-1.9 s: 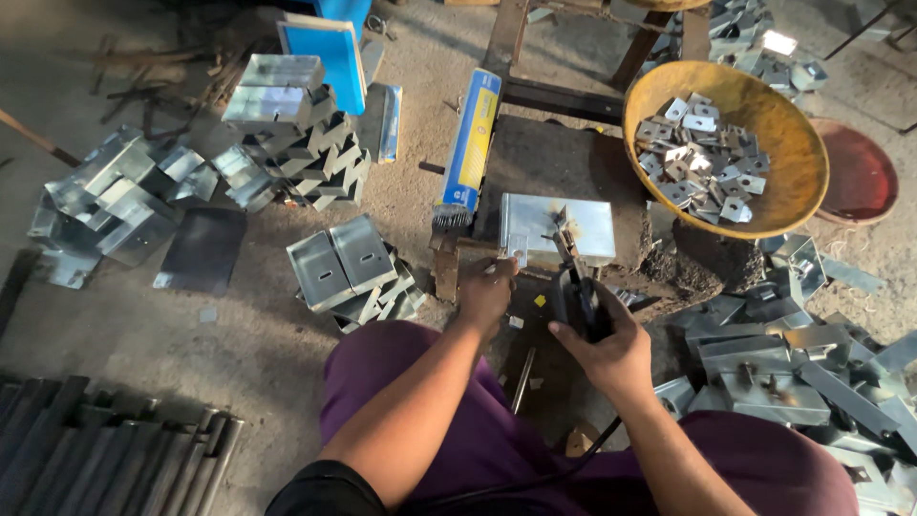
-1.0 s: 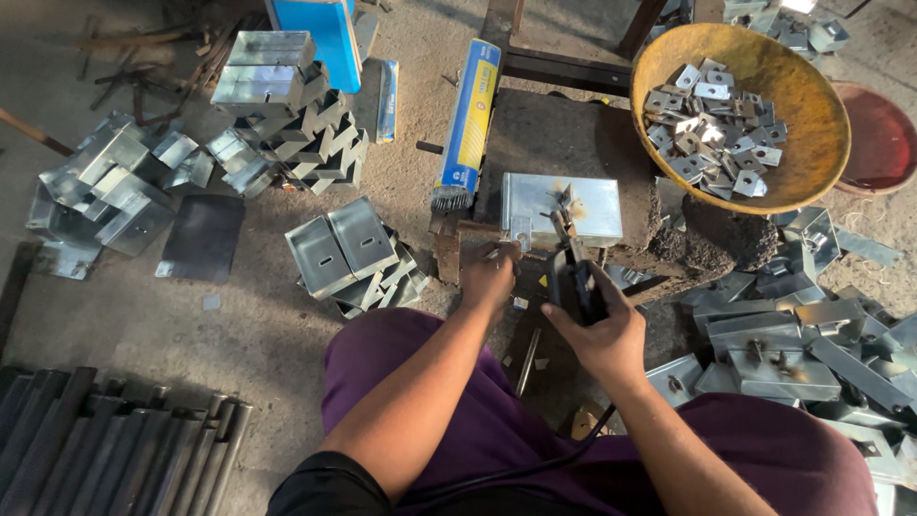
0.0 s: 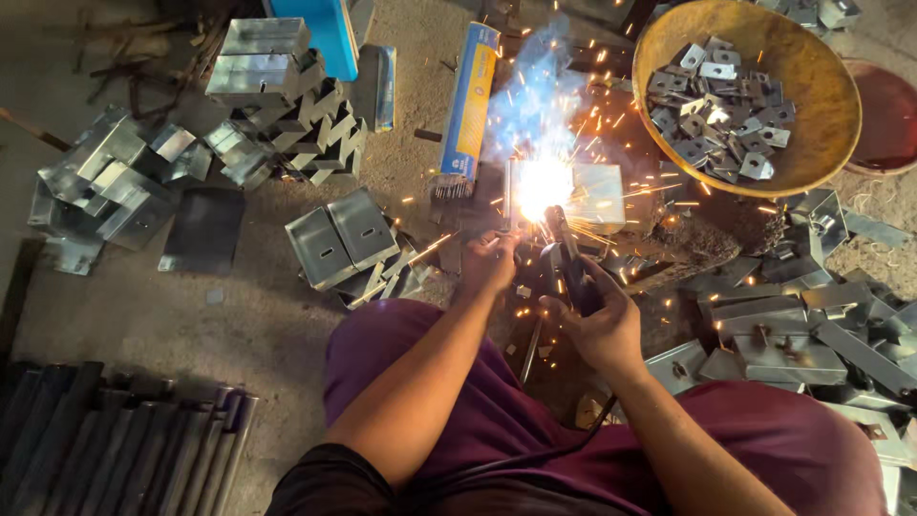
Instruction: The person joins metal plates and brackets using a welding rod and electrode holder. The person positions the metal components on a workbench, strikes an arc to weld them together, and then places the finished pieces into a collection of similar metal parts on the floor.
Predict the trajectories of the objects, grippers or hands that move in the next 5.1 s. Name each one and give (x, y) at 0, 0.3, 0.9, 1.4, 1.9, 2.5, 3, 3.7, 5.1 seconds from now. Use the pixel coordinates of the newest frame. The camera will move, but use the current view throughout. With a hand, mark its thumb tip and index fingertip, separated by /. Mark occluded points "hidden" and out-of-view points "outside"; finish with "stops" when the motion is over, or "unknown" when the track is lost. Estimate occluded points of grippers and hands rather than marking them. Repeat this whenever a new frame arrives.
black electrode holder: (572, 264) (571, 263) (569, 269) (617, 246) (512, 290) (505, 283) (497, 278) (501, 275) (774, 258)
left hand: (515, 233)/(521, 236) (515, 232)/(518, 239) (513, 226)/(514, 238) (505, 226)/(509, 240) (407, 181)/(436, 199) (397, 186)/(429, 195) (405, 193)/(405, 186) (370, 188)/(369, 174) (565, 176)/(559, 175)
right hand: (543, 303)/(575, 258) (545, 302)/(578, 259) (543, 307)/(580, 259) (616, 272)/(606, 249) (513, 321)/(512, 278) (501, 304)/(504, 262) (497, 296)/(493, 258) (511, 293)/(507, 273) (809, 234)/(769, 231)

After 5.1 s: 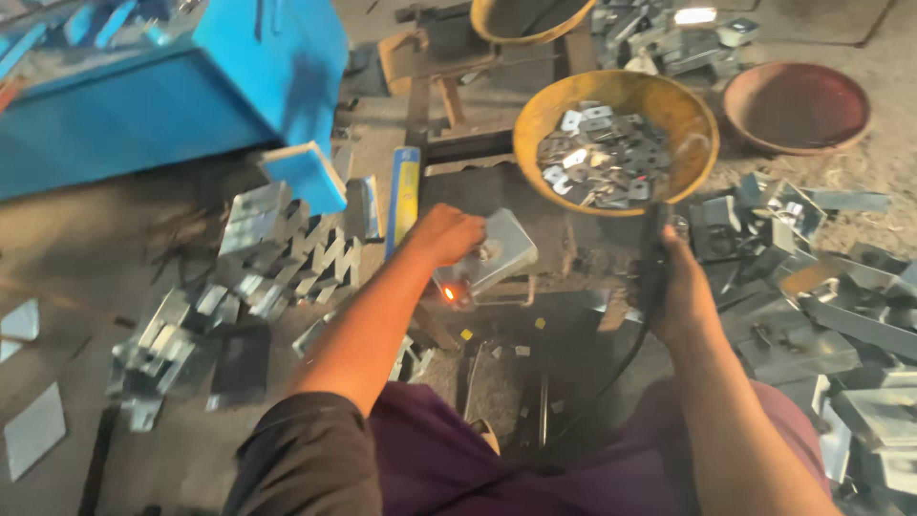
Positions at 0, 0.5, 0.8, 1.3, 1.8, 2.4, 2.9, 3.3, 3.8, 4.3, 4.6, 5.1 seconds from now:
black electrode holder: (655, 258) (657, 250) (649, 257) (595, 297) (616, 288) (616, 282) (615, 275) (618, 285) (584, 303) (507, 322) (474, 322) (473, 326)
rectangular galvanized metal box: (489, 252) (488, 260) (487, 263) (468, 268) stops
small metal bracket with hole: (450, 294) (504, 224) (508, 225) (497, 228) stops
small metal bracket with hole: hidden hidden hidden (470, 341) (478, 337) (478, 339) (476, 343) (476, 345) (481, 332) (451, 297) stops
short welding rod stub: hidden hidden hidden hidden hidden hidden hidden hidden hidden (479, 284) (452, 291) (448, 296)
left hand: (472, 239)/(470, 238) (467, 248)/(456, 241) (458, 246)/(446, 261) (478, 351)/(479, 330) (479, 347)/(474, 328) (480, 346)/(473, 330) (477, 348)/(473, 338) (476, 349)/(475, 337) (475, 337)/(477, 336) (445, 310)/(454, 311) (442, 311)/(447, 326) (441, 314)/(445, 329)
right hand: (671, 229)/(643, 236) (668, 247)/(652, 247) (627, 292)/(630, 245) (577, 310)/(599, 295) (602, 301)/(618, 297) (605, 301)/(622, 296) (607, 299)/(628, 290) (607, 307)/(628, 298) (580, 322)/(595, 300) (487, 357)/(509, 312) (453, 359)/(483, 309) (451, 360)/(481, 310)

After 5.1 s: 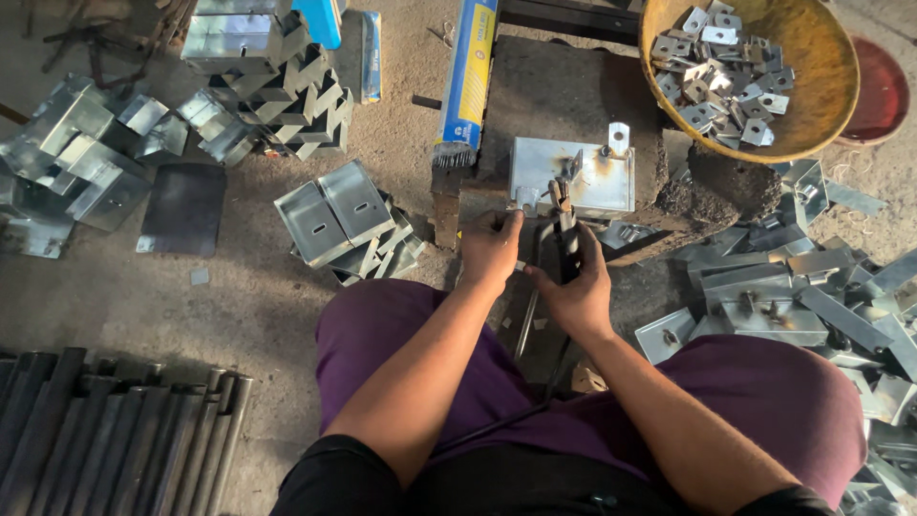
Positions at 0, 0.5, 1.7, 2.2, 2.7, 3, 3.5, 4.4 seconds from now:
black electrode holder: (566, 236) (567, 235) (574, 237) (569, 237) (567, 238) (617, 238) (705, 237) (746, 264)
short welding rod stub: (546, 195) hidden (547, 197) (546, 198) (544, 198) (595, 194) (688, 186) (626, 311)
left hand: (519, 212)/(515, 231) (513, 215)/(517, 215) (519, 214)/(510, 215) (519, 213)/(515, 228) (517, 214)/(515, 231) (511, 210)/(510, 230) (441, 173)/(435, 178) (441, 157)/(434, 162)
right hand: (529, 268)/(579, 221) (528, 267)/(572, 220) (541, 269)/(585, 220) (537, 270)/(581, 217) (547, 270)/(582, 216) (564, 255)/(593, 213) (663, 281)/(706, 229) (715, 282)/(755, 238)

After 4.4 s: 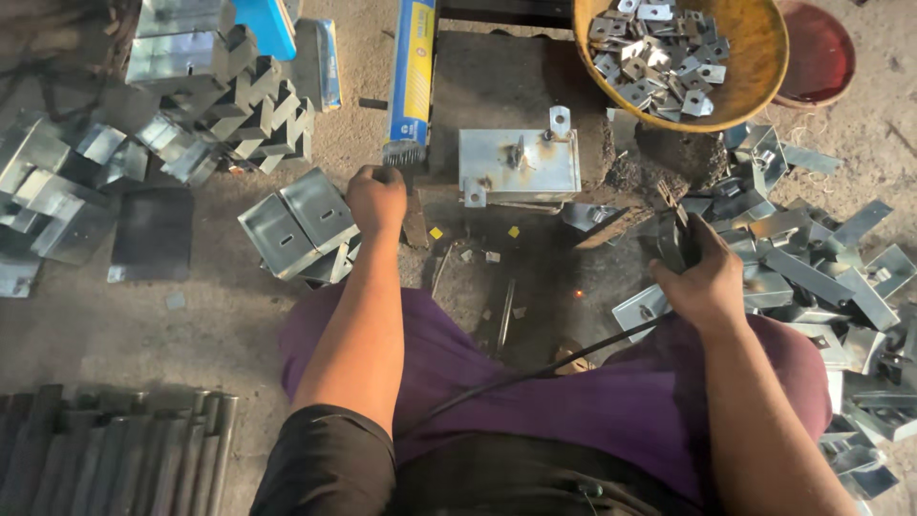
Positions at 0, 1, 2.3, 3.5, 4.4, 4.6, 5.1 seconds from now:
black electrode holder: (682, 241) (694, 235) (647, 257) (648, 235) (737, 249) (730, 244) (732, 273)
rectangular galvanized metal box: (519, 162) (519, 162) (519, 162) (519, 162) (528, 155) (531, 124) (521, 118)
small metal bracket with hole: (559, 122) (559, 122) (559, 122) (559, 122) (567, 113) (550, 76) (530, 64)
small metal bracket with hole: (474, 193) (474, 193) (474, 193) (474, 193) (484, 185) (519, 153) (507, 159)
long welding rod: hidden (381, 243) (512, 293) (568, 172) (703, 120) (687, 115) (610, 172)
left hand: (389, 165)/(384, 171) (378, 313)/(357, 311) (553, 285)/(560, 274) (474, 170)/(464, 152) (480, 201)/(463, 97) (499, 180)/(456, 84) (468, 171)/(411, 97)
right hand: (655, 262)/(688, 216) (660, 255)/(689, 227) (629, 280)/(642, 248) (638, 244)/(648, 219) (752, 233)/(747, 226) (744, 233)/(740, 224) (671, 305)/(740, 248)

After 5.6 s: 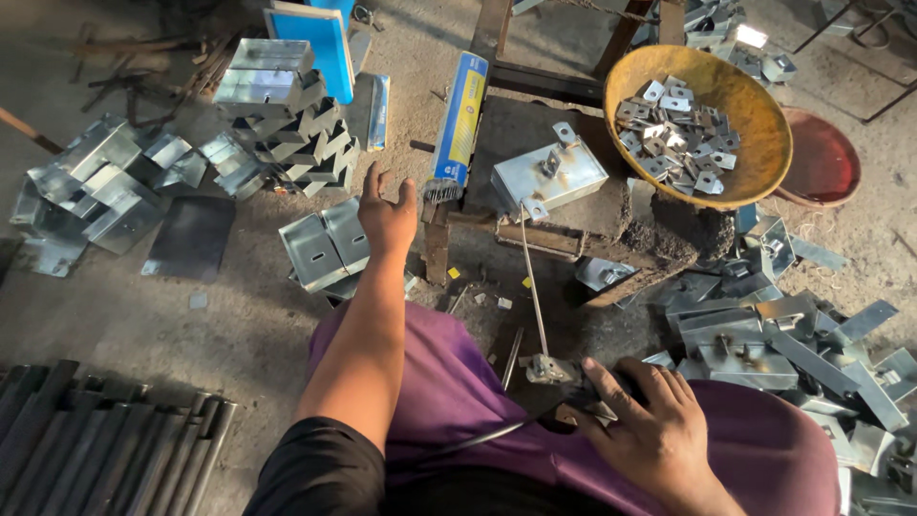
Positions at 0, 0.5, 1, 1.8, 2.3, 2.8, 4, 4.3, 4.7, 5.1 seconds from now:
black electrode holder: (587, 387) (586, 395) (601, 365) (587, 390) (578, 395) (576, 392) (577, 397) (580, 394) (730, 319) (783, 288)
long welding rod: (533, 287) (534, 294) (552, 271) (536, 287) (528, 301) (530, 299) (528, 300) (532, 299) (614, 243) (687, 193)
left hand: (409, 182)/(378, 162) (418, 197)/(396, 180) (421, 204)/(404, 190) (417, 200)/(400, 186) (414, 201)/(395, 184) (417, 200)/(398, 185) (408, 202)/(392, 189) (407, 201)/(389, 187) (462, 227)/(423, 179) (495, 252)/(459, 169)
right hand: (571, 414)/(587, 361) (569, 416)/(588, 363) (580, 393)/(618, 335) (573, 411)/(589, 364) (577, 418)/(574, 374) (570, 420)/(574, 372) (574, 420)/(577, 375) (569, 420)/(577, 372) (687, 335)/(720, 314) (770, 302)/(783, 287)

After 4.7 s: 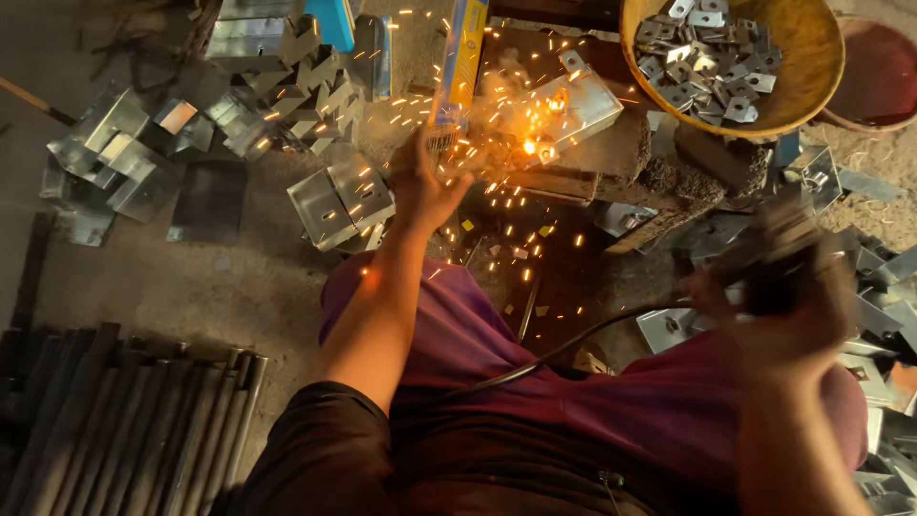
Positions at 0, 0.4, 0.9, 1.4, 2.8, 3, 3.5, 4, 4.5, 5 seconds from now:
black electrode holder: (759, 258) (830, 215) (826, 211) (805, 213) (731, 237) (750, 227) (738, 214) (738, 213) (742, 220) (752, 232)
rectangular galvanized metal box: (562, 113) (562, 113) (562, 101) (556, 106) (608, 81) stops
small metal bracket with hole: (572, 62) (572, 62) (570, 50) (577, 62) (592, 45) stops
small metal bracket with hole: (546, 152) (546, 152) (544, 153) (517, 158) hidden (514, 157) stops
long welding rod: (627, 178) (716, 111) (716, 113) (686, 132) (648, 171) (671, 157) (647, 142) (648, 147) (658, 154) (693, 144)
left hand: (465, 174)/(418, 124) (502, 198)/(455, 109) (518, 194)/(472, 102) (500, 189)/(461, 90) (520, 255)/(515, 242) (520, 254)/(514, 240) (495, 248)/(490, 233) (508, 253)/(502, 240) (514, 257)/(509, 244) (530, 256)/(529, 246)
right hand: (709, 278)/(748, 252) (812, 234)/(830, 215) (799, 234)/(824, 199) (772, 237)/(804, 201) (700, 272)/(749, 205) (706, 259)/(754, 190) (692, 250)/(729, 228) (691, 251)/(737, 191) (691, 258)/(726, 207) (712, 247)/(754, 209)

